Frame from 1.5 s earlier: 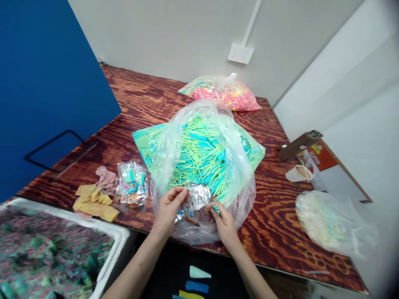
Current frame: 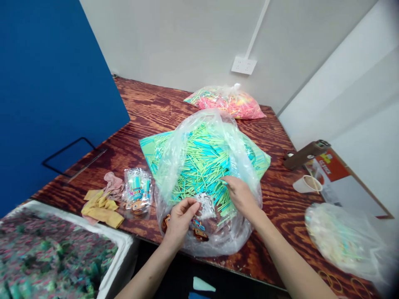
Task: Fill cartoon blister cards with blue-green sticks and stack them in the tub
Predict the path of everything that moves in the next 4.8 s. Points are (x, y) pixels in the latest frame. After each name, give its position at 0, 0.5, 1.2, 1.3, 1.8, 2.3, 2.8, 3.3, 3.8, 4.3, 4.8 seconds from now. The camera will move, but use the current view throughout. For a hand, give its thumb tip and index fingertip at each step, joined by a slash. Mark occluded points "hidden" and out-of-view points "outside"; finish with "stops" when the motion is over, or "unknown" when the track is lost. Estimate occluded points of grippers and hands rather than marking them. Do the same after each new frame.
clear cartoon-printed packet: (201, 216) (207, 221) (205, 220) (203, 221) (201, 225) (162, 202) (141, 190) stops
bunch of blue-green sticks: (226, 184) (224, 189) (211, 212) (208, 214) (205, 219) (162, 195) (139, 182) stops
bunch of blue-green sticks: hidden hidden hidden hidden hidden hidden hidden hidden (223, 165) (227, 197) (223, 202)
left hand: (199, 204)/(198, 206) (206, 207)/(206, 207) (208, 206)/(207, 202) (207, 205)/(206, 203) (210, 226)/(209, 220) unknown
right hand: (225, 183)/(218, 183) (225, 180)/(221, 184) (219, 201)/(213, 194) (216, 205)/(210, 200) (214, 217)/(206, 218) (229, 196)/(223, 196) (215, 188)/(212, 188) (215, 184)/(213, 185) (220, 166)/(217, 169) (225, 195)/(221, 195) (219, 207)/(212, 200)

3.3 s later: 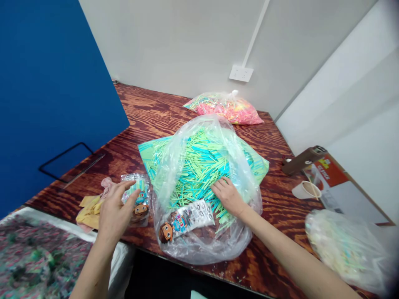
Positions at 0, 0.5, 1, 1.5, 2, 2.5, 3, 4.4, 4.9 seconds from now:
clear cartoon-printed packet: (186, 220) (186, 220) (186, 220) (186, 220) (198, 216) (194, 218) (193, 219) (197, 219) (198, 219)
bunch of blue-green sticks: hidden (221, 170) (225, 203) (222, 208) (219, 213) (221, 200) (228, 189) (226, 216) (219, 209)
left hand: (138, 189)/(136, 184) (152, 193)/(152, 187) (166, 199)/(167, 192) (234, 238)/(234, 209) (190, 214)/(188, 208) (187, 205)/(186, 212) (182, 204)/(184, 209) (186, 205)/(189, 205) (191, 208)/(194, 209)
right hand: (214, 190)/(211, 191) (218, 171)/(215, 175) (224, 201)/(219, 202) (217, 214)/(211, 206) (215, 213)/(210, 212) (223, 199)/(213, 195) (224, 188)/(217, 187) (221, 213)/(214, 210) (221, 208)/(210, 202)

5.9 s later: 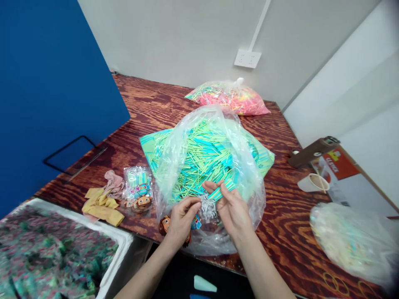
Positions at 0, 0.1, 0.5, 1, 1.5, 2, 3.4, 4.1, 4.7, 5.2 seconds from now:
clear cartoon-printed packet: (201, 216) (202, 216) (202, 215) (198, 226) (143, 189) stops
clear cartoon-printed packet: hidden hidden hidden hidden (190, 216) (190, 216) (190, 216) (190, 216) (198, 209) (200, 208)
bunch of blue-green sticks: (221, 190) (221, 191) (207, 206) (200, 218) (142, 180) stops
bunch of blue-green sticks: hidden hidden hidden hidden hidden hidden (220, 209) (225, 209) (224, 212) (225, 215)
left hand: (199, 204)/(203, 204) (201, 205)/(204, 205) (200, 203)/(203, 200) (204, 216)/(207, 207) (139, 175)/(134, 172) (149, 179)/(145, 172) (214, 184)/(211, 175) (216, 190)/(217, 177) (200, 215)/(202, 196) (201, 210)/(200, 194)
right hand: (222, 183)/(221, 188) (219, 184)/(219, 190) (216, 193)/(213, 187) (201, 209)/(195, 210) (221, 190)/(215, 191) (204, 184)/(203, 186) (216, 201)/(213, 201) (223, 202)/(220, 203) (219, 210)/(217, 207) (219, 212)/(215, 212)

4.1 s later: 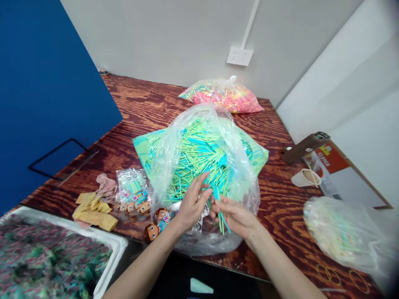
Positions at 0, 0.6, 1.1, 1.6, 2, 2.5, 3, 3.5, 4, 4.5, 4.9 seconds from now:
clear cartoon-printed packet: (172, 218) (192, 209) (195, 209) (180, 217) (176, 216) (186, 215) (186, 213) (184, 215) (189, 214) stops
left hand: (210, 190)/(211, 176) (195, 216)/(197, 196) (196, 210)/(195, 194) (215, 228)/(221, 208) (204, 224)/(208, 204) (175, 206)/(174, 209) (175, 195)/(175, 199) (168, 199)/(170, 199) (183, 200)/(183, 201) (181, 198)/(182, 204) (184, 194)/(181, 200)
right hand: (217, 202)/(215, 202) (214, 210)/(212, 207) (214, 212)/(210, 211) (212, 208)/(207, 208) stops

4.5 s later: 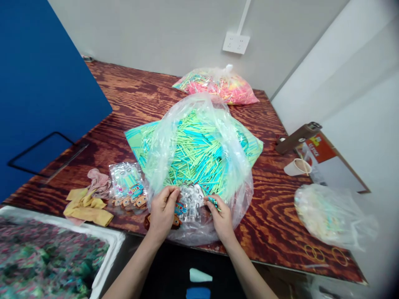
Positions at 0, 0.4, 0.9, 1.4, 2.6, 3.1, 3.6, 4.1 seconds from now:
bunch of blue-green sticks: (213, 203) (213, 203) (214, 180) (220, 179) (217, 198) stops
right hand: (207, 202)/(203, 201) (207, 202)/(203, 201) (219, 184)/(208, 180) (216, 179)/(212, 176) (209, 196)/(205, 194) stops

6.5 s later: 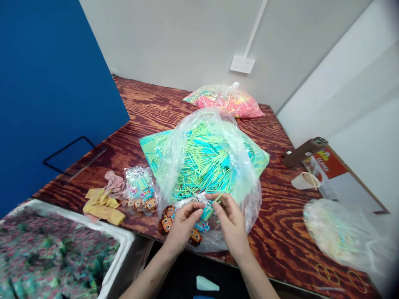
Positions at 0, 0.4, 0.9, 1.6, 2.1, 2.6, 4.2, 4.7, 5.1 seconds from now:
clear cartoon-printed packet: (203, 219) (199, 219) (200, 227) (144, 191) (145, 190) (142, 188) stops
clear cartoon-printed packet: hidden hidden hidden (186, 213) (186, 213) (186, 213) (186, 213) (198, 210) (197, 210)
bunch of blue-green sticks: (208, 211) (204, 214) (204, 220) (142, 183) stops
left hand: (203, 210)/(205, 208) (199, 209)/(200, 210) (202, 216)/(203, 208) (141, 179)/(129, 172) (145, 182)/(142, 175) (158, 186)/(158, 180) (234, 224)/(244, 203) (198, 207)/(193, 193) (188, 203)/(187, 200)
right hand: (215, 202)/(211, 194) (209, 206)/(202, 208) (205, 211)/(201, 216) (209, 203)/(204, 205) (212, 180)/(205, 182) (215, 171)/(209, 173) (221, 210)/(212, 203) (218, 212)/(214, 216) (219, 213)/(214, 215)

